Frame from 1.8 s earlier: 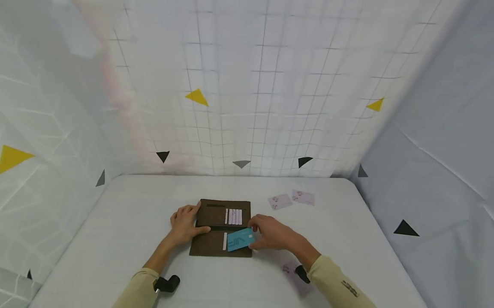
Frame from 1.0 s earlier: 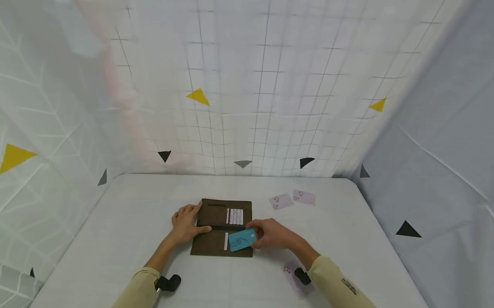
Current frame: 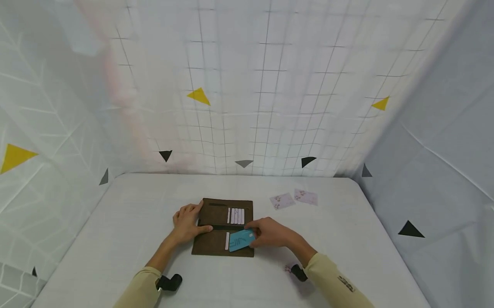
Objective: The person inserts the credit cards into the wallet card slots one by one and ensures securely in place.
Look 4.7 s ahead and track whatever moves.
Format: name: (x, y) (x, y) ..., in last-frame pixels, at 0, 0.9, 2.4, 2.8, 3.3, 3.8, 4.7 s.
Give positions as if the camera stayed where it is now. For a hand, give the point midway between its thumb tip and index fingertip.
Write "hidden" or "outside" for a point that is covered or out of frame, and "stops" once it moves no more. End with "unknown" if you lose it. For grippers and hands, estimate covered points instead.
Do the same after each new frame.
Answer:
blue VIP card: (242, 240) (238, 240) (234, 241) stops
right hand: (253, 237) (247, 239) (240, 243) (237, 243) (236, 242) (245, 233) (291, 213)

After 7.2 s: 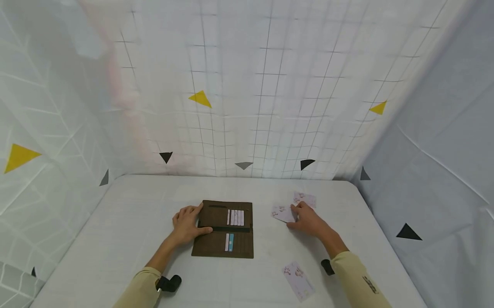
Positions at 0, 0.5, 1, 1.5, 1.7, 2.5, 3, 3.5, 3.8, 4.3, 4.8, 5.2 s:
pale pink floral card: (283, 214) (283, 214) (268, 221) (255, 233) (252, 237) (247, 243) (246, 240) (246, 241) (243, 241) (241, 242) stops
right hand: (295, 216) (292, 216) (278, 222) (265, 234) (262, 238) (255, 241) (254, 239) (253, 241) (249, 241) (244, 244) (250, 243) (244, 244)

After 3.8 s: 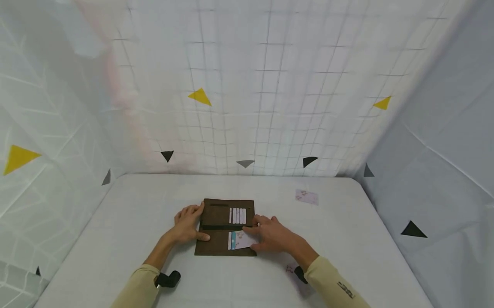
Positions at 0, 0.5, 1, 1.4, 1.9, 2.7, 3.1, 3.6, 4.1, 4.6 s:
right hand: (252, 240) (246, 242) (252, 242) (246, 243) (249, 243) (243, 243) (243, 244) (269, 234) (300, 238) (304, 235)

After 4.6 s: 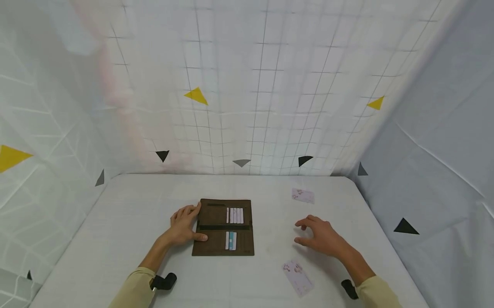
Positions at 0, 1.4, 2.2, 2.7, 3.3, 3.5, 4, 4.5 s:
pale pink floral card: (303, 196) (302, 198) (302, 202) (289, 213) (268, 227) (262, 231) (254, 240) (249, 241)
right hand: (301, 233) (315, 201) (314, 206) (302, 216) (282, 230) (277, 234) (268, 241) (257, 243)

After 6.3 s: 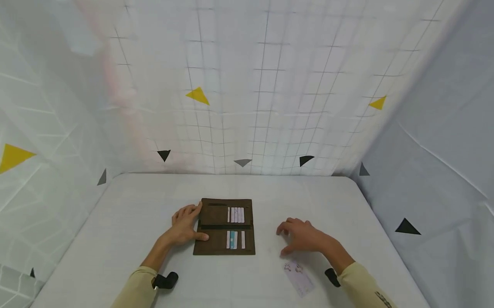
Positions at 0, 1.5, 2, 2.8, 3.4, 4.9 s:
pale pink floral card: (298, 277) (274, 244) (274, 240) (275, 231) (258, 239) hidden
right hand: (284, 245) (281, 240) (284, 241) (283, 232) (266, 240) unknown

